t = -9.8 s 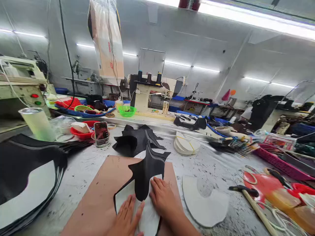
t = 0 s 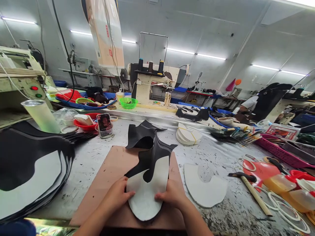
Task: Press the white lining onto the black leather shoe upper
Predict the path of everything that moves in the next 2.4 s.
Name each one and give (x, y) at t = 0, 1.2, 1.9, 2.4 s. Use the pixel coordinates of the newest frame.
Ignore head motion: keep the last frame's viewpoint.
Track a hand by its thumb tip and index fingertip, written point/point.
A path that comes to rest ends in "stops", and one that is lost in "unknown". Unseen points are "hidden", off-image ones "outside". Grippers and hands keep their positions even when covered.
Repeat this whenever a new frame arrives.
white U-shaped lining: (147, 195) (157, 182) (144, 195) (147, 193)
left hand: (133, 191)/(134, 191) (147, 210)/(158, 195) (138, 184)/(141, 171) (141, 202)/(140, 177)

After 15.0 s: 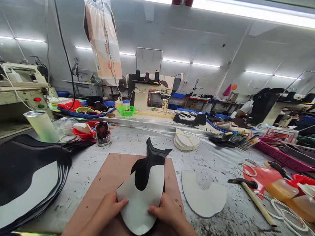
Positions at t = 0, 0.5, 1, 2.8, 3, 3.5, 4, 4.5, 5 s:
white U-shaped lining: (141, 205) (142, 207) (147, 206) (143, 199) (145, 204) (145, 201) (144, 200) (145, 197) (144, 197)
left hand: (130, 199)/(128, 198) (126, 200)/(126, 199) (140, 213)/(148, 195) (141, 206)/(138, 179) (141, 215)/(142, 190) (140, 233)/(147, 226) (142, 234)/(144, 230) (147, 226)/(146, 223) (146, 226)/(150, 222)
right hand: (150, 211)/(148, 200) (153, 214)/(151, 192) (157, 199)/(151, 184) (150, 214)/(139, 212) (159, 201)/(148, 200) (155, 226)/(152, 227) (150, 221)/(152, 220) (154, 217)/(153, 217) (154, 221)/(152, 218)

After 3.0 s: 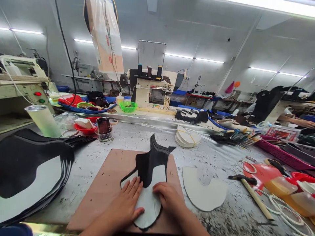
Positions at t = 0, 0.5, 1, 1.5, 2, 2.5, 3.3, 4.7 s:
white U-shaped lining: (147, 200) (147, 197) (146, 196) (147, 193) (146, 193) (148, 193) (147, 195) (143, 195)
left hand: (143, 210)/(144, 186) (143, 227)/(149, 221) (144, 229)/(147, 224) (150, 221)/(148, 218) (148, 221)/(152, 217) (147, 217)/(150, 213) outside/(159, 209) (137, 222)/(138, 179)
right hand: (161, 197)/(150, 196) (158, 221)/(154, 222) (152, 216)/(154, 215) (156, 213)/(155, 213) (156, 216)/(154, 213) (156, 207)/(154, 211) (165, 208)/(157, 209) (147, 212)/(142, 201)

